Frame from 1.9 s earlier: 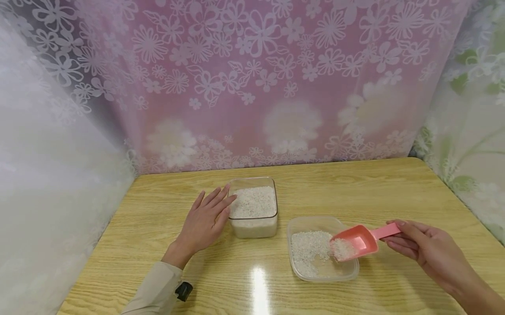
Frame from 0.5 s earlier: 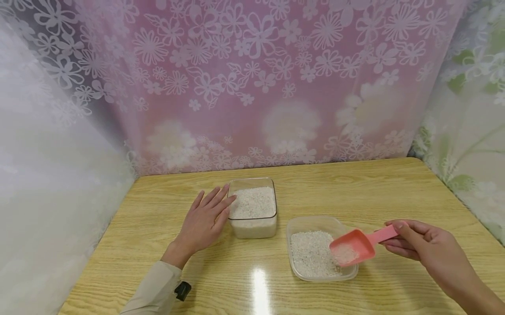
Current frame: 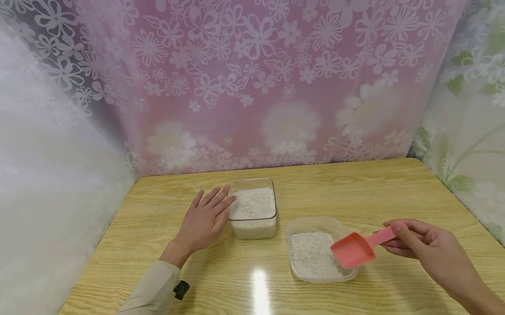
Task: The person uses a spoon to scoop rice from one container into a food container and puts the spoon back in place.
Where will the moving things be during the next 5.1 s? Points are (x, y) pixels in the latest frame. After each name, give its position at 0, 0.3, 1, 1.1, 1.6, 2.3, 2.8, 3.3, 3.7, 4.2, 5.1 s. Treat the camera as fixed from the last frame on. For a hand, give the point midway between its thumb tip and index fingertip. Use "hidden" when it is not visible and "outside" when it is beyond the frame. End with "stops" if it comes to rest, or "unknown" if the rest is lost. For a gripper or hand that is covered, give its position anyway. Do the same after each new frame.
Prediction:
pink plastic scoop: (361, 248) (363, 248) (351, 212) (348, 206) (313, 185) (277, 188) (266, 199) (257, 204) (255, 206) (255, 204) (262, 201)
right hand: (391, 225) (391, 227) (385, 194) (382, 188) (347, 168) (306, 167) (288, 177) (279, 186) (278, 188) (281, 189) (292, 189)

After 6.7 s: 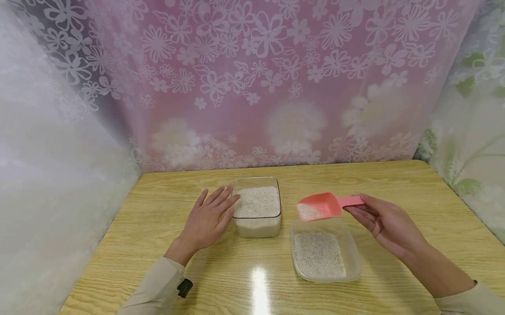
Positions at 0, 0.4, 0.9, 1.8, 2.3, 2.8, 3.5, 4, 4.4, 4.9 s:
pink plastic scoop: (327, 206) (359, 224) (375, 237) (384, 245) (386, 245) (385, 245) (383, 243) stops
right hand: (363, 197) (396, 215) (414, 225) (423, 229) (425, 229) (426, 228) (422, 226) (419, 224) stops

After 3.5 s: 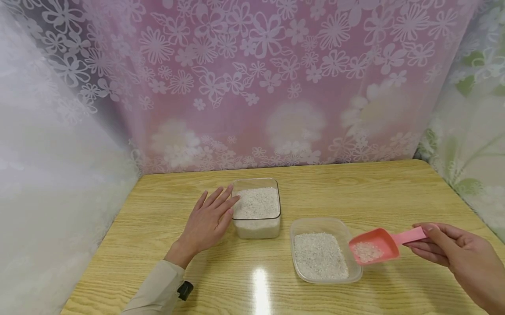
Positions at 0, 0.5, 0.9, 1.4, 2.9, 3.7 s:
pink plastic scoop: (383, 244) (382, 243) (382, 243) (381, 243) (353, 198) (303, 182)
right hand: (423, 227) (419, 224) (418, 223) (417, 222) (389, 181) (335, 166)

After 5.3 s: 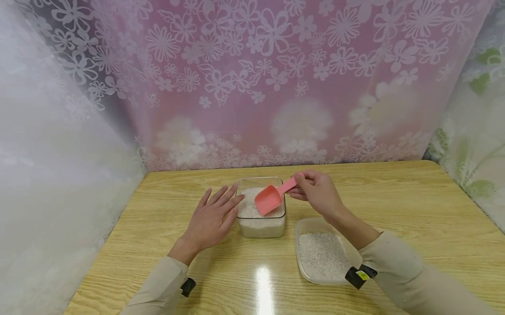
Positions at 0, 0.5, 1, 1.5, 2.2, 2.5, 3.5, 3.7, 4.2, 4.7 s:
pink plastic scoop: (273, 197) (269, 201) (265, 204) (266, 203) (274, 197) (281, 194) (330, 210) (336, 221) (341, 239) (343, 244)
right hand: (297, 177) (291, 183) (287, 185) (291, 183) (303, 182) (311, 181) (362, 198) (368, 208) (372, 221) (375, 221)

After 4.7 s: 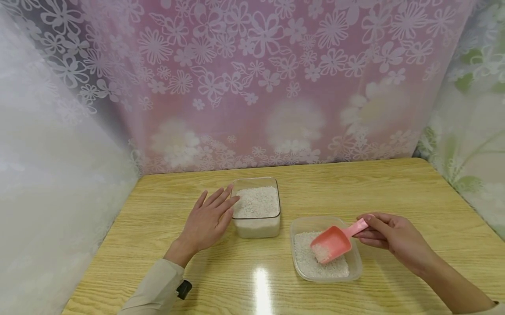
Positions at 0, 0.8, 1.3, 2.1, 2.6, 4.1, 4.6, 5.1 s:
pink plastic scoop: (337, 242) (345, 238) (347, 232) (344, 212) (323, 195) (268, 193) (263, 197) (260, 200)
right hand: (367, 218) (371, 214) (373, 210) (377, 193) (357, 175) (292, 173) (287, 176) (280, 181)

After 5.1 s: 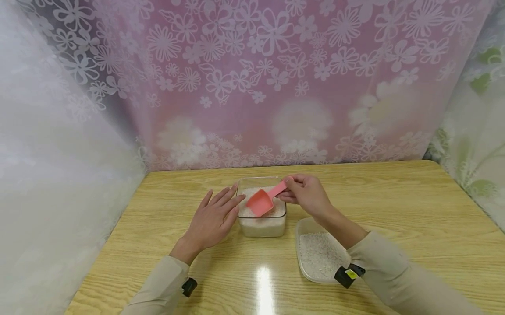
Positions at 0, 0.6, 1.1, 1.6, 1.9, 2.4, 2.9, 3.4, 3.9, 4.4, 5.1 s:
pink plastic scoop: (266, 199) (263, 202) (265, 201) (269, 199) (274, 197) (286, 194) (309, 198) (328, 212) (333, 228) (333, 238) (332, 240)
right hand: (287, 181) (285, 183) (292, 183) (298, 183) (303, 181) (317, 179) (340, 185) (359, 199) (365, 214) (364, 220) (363, 220)

